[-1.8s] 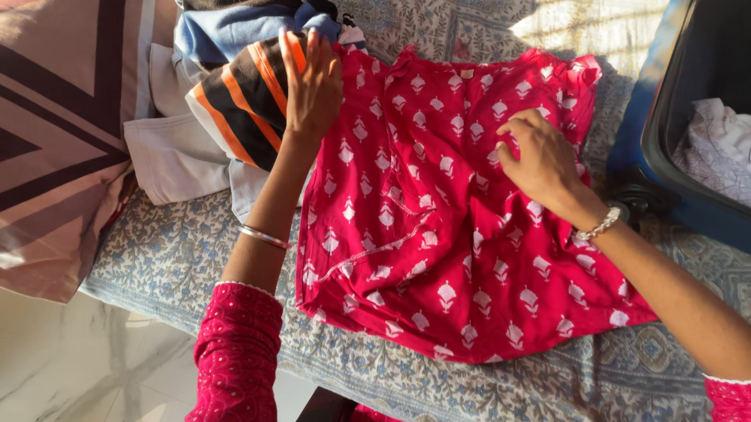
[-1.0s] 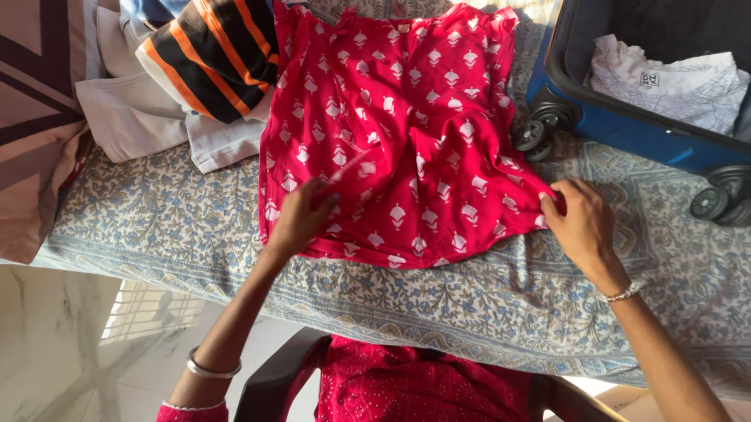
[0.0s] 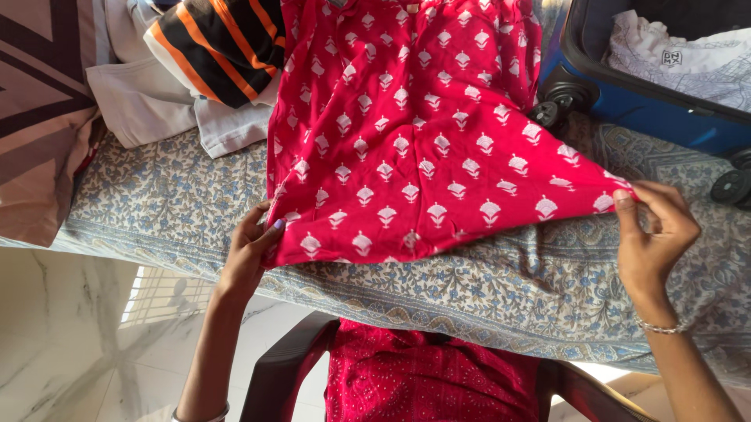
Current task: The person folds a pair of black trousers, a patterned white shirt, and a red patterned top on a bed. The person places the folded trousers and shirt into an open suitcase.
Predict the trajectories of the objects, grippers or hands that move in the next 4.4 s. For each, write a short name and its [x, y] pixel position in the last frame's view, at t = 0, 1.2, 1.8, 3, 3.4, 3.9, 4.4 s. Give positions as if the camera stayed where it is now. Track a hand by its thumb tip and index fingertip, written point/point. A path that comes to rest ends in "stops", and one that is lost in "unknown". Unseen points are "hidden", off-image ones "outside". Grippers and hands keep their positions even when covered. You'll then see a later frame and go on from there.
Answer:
red top with white floral print: [413, 138] [426, 148] [426, 156] [425, 172] [422, 172] [424, 169] [409, 145]
left hand: [281, 222]/[284, 205] [336, 96]/[322, 105] [339, 93]/[342, 98] [351, 38]/[338, 31] [328, 20]/[324, 22] [340, 46]/[323, 29] [354, 157]/[334, 119]
right hand: [619, 195]/[623, 190] [491, 99]/[512, 93] [498, 83]/[491, 85] [479, 30]/[505, 25] [497, 16]/[506, 19] [496, 19]/outside [447, 146]/[456, 100]

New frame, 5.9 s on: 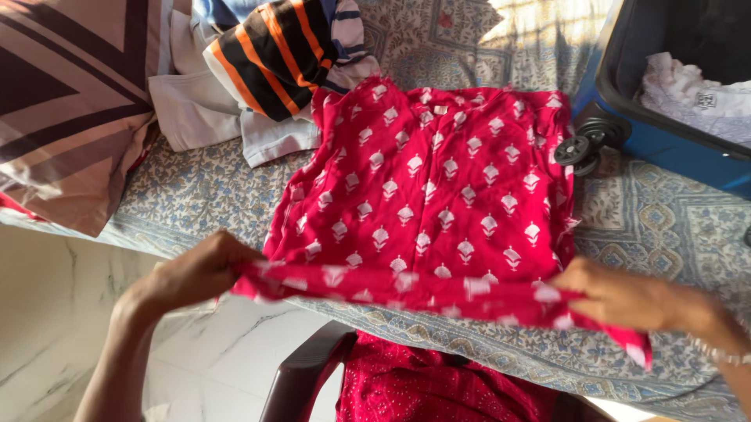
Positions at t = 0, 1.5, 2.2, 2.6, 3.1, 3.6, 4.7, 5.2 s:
red top with white floral print: [428, 211] [439, 150] [409, 218] [417, 221] [411, 216] [408, 214] [413, 221] [424, 217]
left hand: [254, 263]/[279, 262] [358, 209]/[381, 174] [298, 244]/[317, 221] [386, 232]/[385, 191] [448, 225]/[447, 182] [539, 286]/[546, 245] [408, 206]/[402, 170] [354, 170]/[348, 140]
right hand: [565, 304]/[536, 301] [524, 223]/[515, 179] [502, 296]/[501, 254] [461, 240]/[473, 194] [595, 207]/[595, 194] [562, 168]/[567, 173] [445, 200]/[448, 160] [457, 216]/[464, 173]

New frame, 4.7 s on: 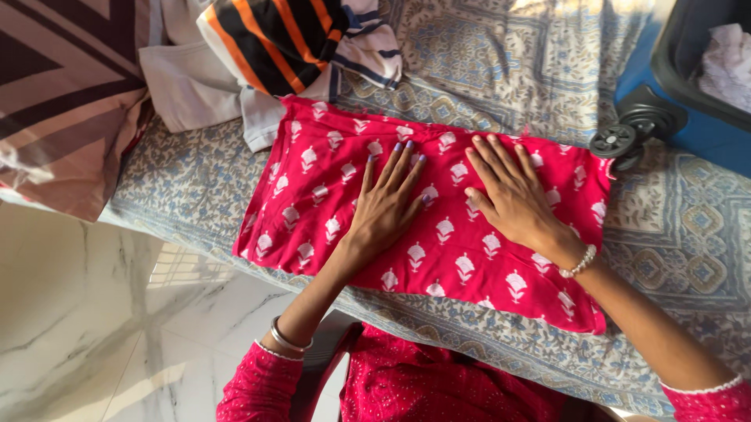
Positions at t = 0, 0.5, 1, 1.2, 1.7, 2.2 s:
red top with white floral print: [428, 213] [441, 210] [424, 200] [428, 204] [411, 205] [491, 220]
left hand: [423, 196]/[419, 155] [365, 152]/[360, 117] [470, 201]/[465, 158] [470, 204]/[466, 162] [468, 206]/[461, 166] [551, 220]/[543, 174]
right hand: [465, 192]/[473, 147] [478, 211]/[489, 163] [550, 256]/[595, 225] [559, 250]/[614, 214] [539, 215]/[541, 211] [667, 213]/[634, 200]

